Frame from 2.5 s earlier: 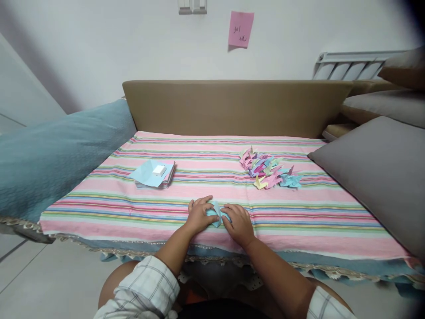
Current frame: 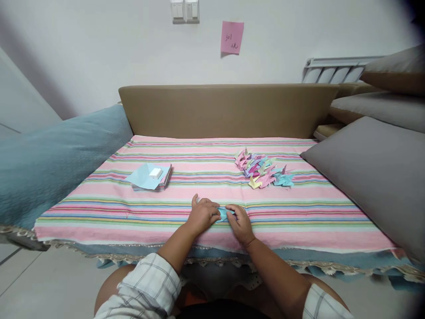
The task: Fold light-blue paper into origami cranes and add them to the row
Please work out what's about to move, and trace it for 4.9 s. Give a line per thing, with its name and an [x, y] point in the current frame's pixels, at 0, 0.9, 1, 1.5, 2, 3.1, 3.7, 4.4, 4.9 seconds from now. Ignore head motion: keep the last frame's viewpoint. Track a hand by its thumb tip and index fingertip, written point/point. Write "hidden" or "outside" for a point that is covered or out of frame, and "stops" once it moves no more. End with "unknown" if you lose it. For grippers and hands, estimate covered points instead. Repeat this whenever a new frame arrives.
left hand: [221, 219]/[221, 218] [213, 211]/[215, 208] [212, 211]/[215, 209] [218, 214]/[222, 210] [222, 223]/[222, 217] [219, 221]/[221, 217] [215, 223]/[221, 216] [211, 225]/[217, 223] [210, 222]/[214, 220]
right hand: [229, 212]/[225, 208] [227, 213]/[225, 210] [227, 213]/[225, 209] [228, 211]/[226, 209] [228, 210]/[226, 208] [232, 211]/[230, 209] [231, 226]/[220, 219] [229, 224]/[227, 208] [224, 230]/[217, 220]

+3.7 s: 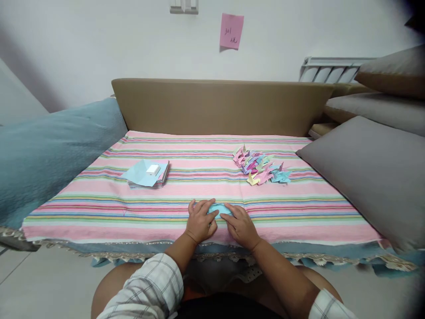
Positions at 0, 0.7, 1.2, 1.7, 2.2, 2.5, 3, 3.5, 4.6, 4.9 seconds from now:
left hand: [214, 219]/[221, 213] [210, 222]/[216, 219] [210, 219]/[213, 216] [213, 216]/[212, 207] [213, 216]/[215, 211] [213, 215]/[216, 214] [217, 217]/[219, 213] [220, 215]/[217, 220] [224, 217]/[222, 219] [226, 216]/[222, 219]
right hand: [230, 222]/[219, 215] [229, 220]/[226, 205] [223, 226]/[216, 217] [223, 226]/[215, 214] [223, 226]/[215, 216] [223, 226]/[215, 216] [223, 226]/[217, 217] [229, 218]/[229, 210] [230, 216]/[227, 208] [230, 214]/[228, 207]

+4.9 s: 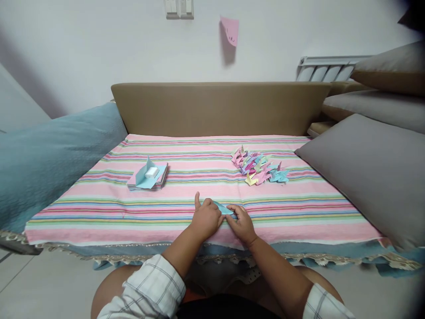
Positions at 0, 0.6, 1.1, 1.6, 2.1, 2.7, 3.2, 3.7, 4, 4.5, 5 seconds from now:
light-blue origami paper: [223, 210] [223, 209] [223, 210] [220, 209] [217, 211] stops
left hand: [224, 217]/[220, 220] [224, 216]/[219, 217] [220, 213]/[218, 215] [218, 215]/[218, 209] [205, 209]/[205, 210] [206, 211]/[203, 211] [201, 210]/[200, 206] [194, 209]/[198, 204] [209, 226]/[216, 221] [218, 233]/[224, 219] [218, 233]/[225, 216]

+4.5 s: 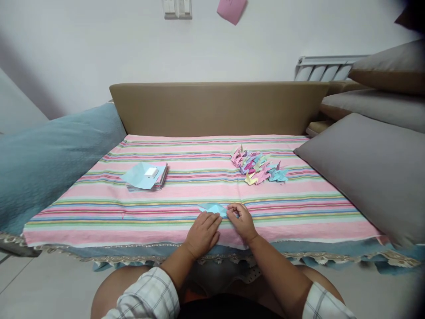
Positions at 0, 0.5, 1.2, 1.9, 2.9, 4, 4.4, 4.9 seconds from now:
right hand: [229, 211]/[228, 207] [225, 210]/[227, 212] [226, 211]/[223, 209] [229, 216]/[221, 211] [231, 215]/[226, 212] [233, 219]/[230, 210] [226, 217]/[230, 217] [226, 215]/[228, 216]

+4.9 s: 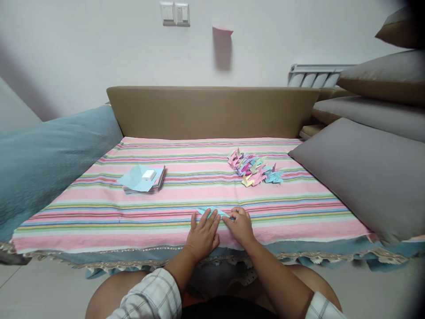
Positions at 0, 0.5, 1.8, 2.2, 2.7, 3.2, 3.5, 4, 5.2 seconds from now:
left hand: [219, 234]/[222, 216] [219, 235]/[222, 217] [218, 235]/[223, 218] [219, 235]/[223, 218] [219, 235]/[223, 218] [219, 235]/[223, 217] [217, 234]/[219, 217] [218, 222]/[217, 216] [218, 215]/[215, 203]
right hand: [224, 217]/[226, 218] [226, 217]/[227, 220] [229, 215]/[226, 214] [229, 216]/[225, 216] [229, 219]/[225, 216] [232, 225]/[226, 214] [223, 230]/[219, 221] [226, 211]/[221, 207] [223, 203]/[218, 200]

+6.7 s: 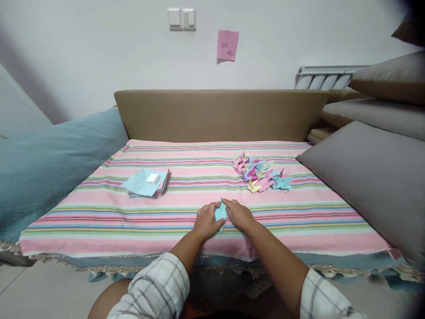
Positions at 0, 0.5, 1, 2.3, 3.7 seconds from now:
right hand: [227, 207]/[221, 199] [227, 208]/[222, 199] [227, 208]/[222, 199] [227, 207]/[222, 199] [219, 201]/[221, 204]

